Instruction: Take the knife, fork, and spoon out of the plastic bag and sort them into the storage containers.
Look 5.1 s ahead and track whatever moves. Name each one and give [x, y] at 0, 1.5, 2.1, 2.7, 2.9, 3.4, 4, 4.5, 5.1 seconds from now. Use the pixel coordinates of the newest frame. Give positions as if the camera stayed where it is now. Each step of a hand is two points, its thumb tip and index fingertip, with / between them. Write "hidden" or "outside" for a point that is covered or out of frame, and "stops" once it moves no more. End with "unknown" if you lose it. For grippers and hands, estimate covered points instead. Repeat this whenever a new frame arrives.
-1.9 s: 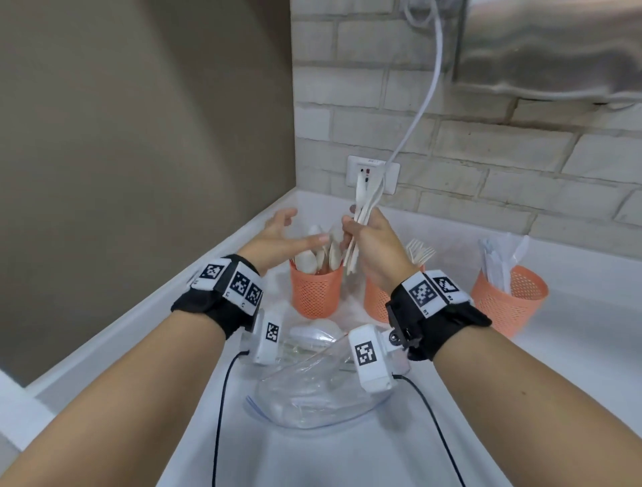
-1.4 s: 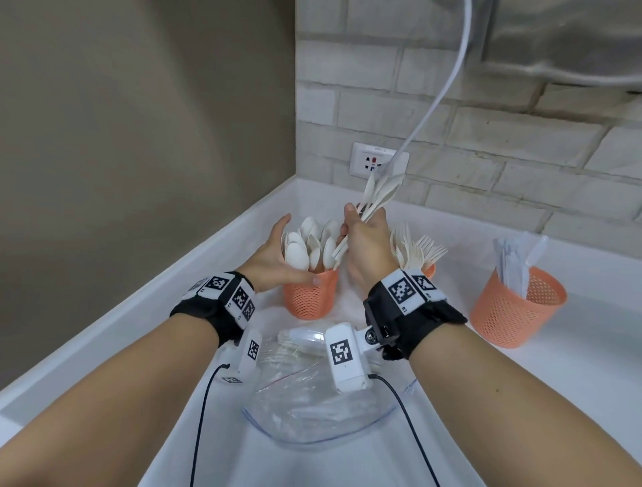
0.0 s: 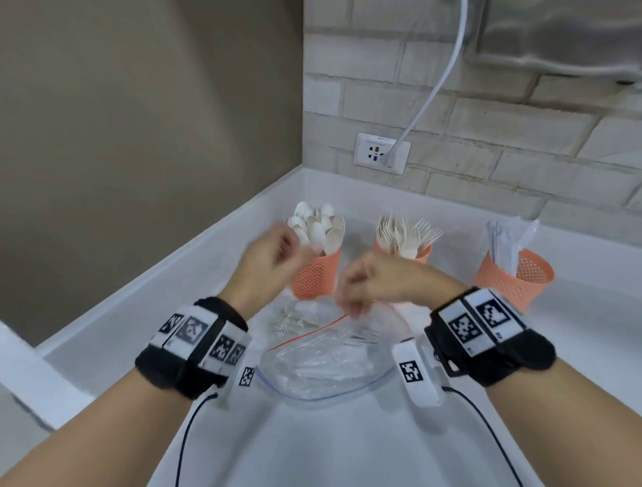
clear zip plastic bag: [326, 351] [369, 331] [380, 367] [436, 382] stops
bunch of mixed white plastic cutlery: hidden [383, 319] [437, 287] [402, 280] [396, 281] [387, 272] [391, 267] [427, 268] [414, 266]
white plastic knives: hidden hidden hidden hidden hidden hidden [457, 284] [574, 198] hidden
left hand: [321, 244]/[301, 246] [342, 294]/[353, 300] [356, 401]/[356, 347] [435, 271]/[432, 262] [411, 252]/[429, 260] [419, 263]/[432, 254] [415, 258]/[413, 269] [455, 261]/[454, 267] [439, 264]/[445, 255]
right hand: [336, 295]/[336, 305] [388, 359]/[364, 307] [410, 294]/[410, 272] [382, 299]/[390, 252] [391, 291]/[382, 244] [414, 260]/[398, 265] [451, 239]/[431, 246] [560, 196]/[548, 189] [503, 216]/[502, 198]

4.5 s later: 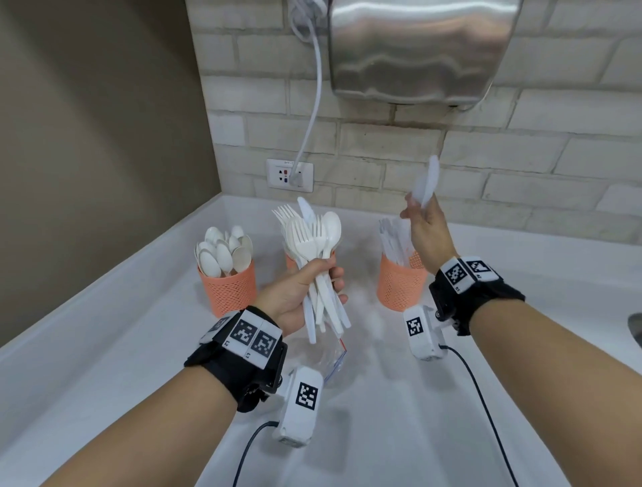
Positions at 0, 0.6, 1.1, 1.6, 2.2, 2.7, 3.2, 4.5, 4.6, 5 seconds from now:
bunch of mixed white plastic cutlery: [316, 269] [306, 269] [300, 269] [299, 269] [289, 274] [268, 267] [267, 268] [285, 259] [285, 257] [330, 268]
bunch of white plastic knives: hidden hidden [316, 259] [314, 254] [346, 207] [314, 269] [330, 291] [383, 300] [394, 299] [448, 188]
left hand: [338, 259]/[337, 264] [327, 264]/[329, 255] [319, 263]/[335, 262] [323, 266]/[332, 260] [318, 279]/[311, 273] [300, 257]/[305, 255] [286, 258]/[289, 248] [304, 253]/[294, 247] [302, 254]/[292, 248] [345, 261]/[339, 250]
right hand: [413, 196]/[409, 192] [370, 217]/[369, 203] [313, 260]/[309, 269] [314, 249]/[313, 244] [345, 203]/[341, 207] [302, 298]/[294, 291] [322, 310]/[306, 297] [384, 318]/[382, 327] [394, 320]/[387, 323] [436, 196]/[434, 197]

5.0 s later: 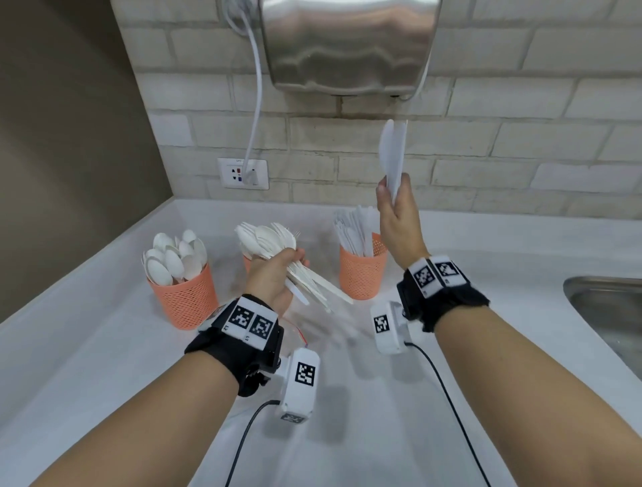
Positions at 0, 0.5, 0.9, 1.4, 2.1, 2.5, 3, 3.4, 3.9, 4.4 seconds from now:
bunch of mixed white plastic cutlery: [287, 264] [301, 266] [285, 261] [282, 259] [297, 267] [288, 264] [294, 271] [292, 265] [291, 263] [287, 262]
bunch of white plastic knives: [392, 176] [362, 238] hidden hidden hidden hidden hidden hidden hidden hidden
single white plastic knife: hidden hidden hidden hidden [295, 254] [291, 249] [301, 262] [320, 222] [372, 224] hidden
left hand: [302, 256]/[294, 245] [317, 261]/[317, 251] [301, 251]/[299, 245] [300, 241]/[288, 238] [318, 265]/[318, 264] [313, 265]/[307, 243] [321, 268]/[312, 241] [315, 257]/[310, 245] [311, 257]/[309, 247] [313, 264]/[302, 249]
right hand: [381, 184]/[380, 186] [362, 219]/[361, 218] [324, 225]/[326, 198] [287, 302]/[274, 259] [295, 303]/[286, 302] [289, 240]/[296, 248] [289, 259]/[298, 242] [320, 212]/[321, 223] [376, 222]/[377, 231] [306, 230]/[303, 244]

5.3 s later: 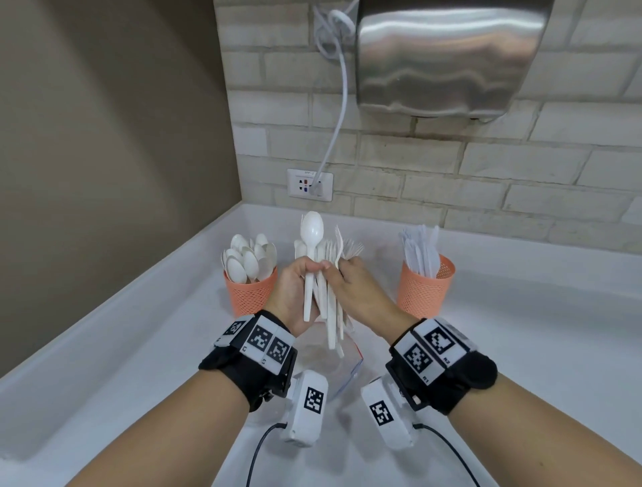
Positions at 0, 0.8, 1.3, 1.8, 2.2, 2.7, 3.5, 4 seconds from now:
bunch of mixed white plastic cutlery: [321, 273] [313, 276] [302, 267] [265, 254] [263, 253] [269, 255] [263, 239] [303, 223]
bunch of white plastic forks: hidden hidden [332, 262] [371, 192] [335, 225] [320, 254] hidden hidden
left hand: [325, 269]/[346, 266] [316, 271]/[336, 270] [316, 266]/[324, 259] [275, 244]/[279, 240] [274, 244]/[278, 237] [279, 249]/[283, 242] [268, 221]/[279, 227] [242, 242]/[220, 223]
right hand: [325, 258]/[322, 270] [318, 266]/[328, 260] [320, 266]/[315, 259] [356, 188]/[366, 194] [328, 217]/[350, 200] [318, 220]/[325, 204] [272, 238]/[273, 204] [297, 222]/[294, 207]

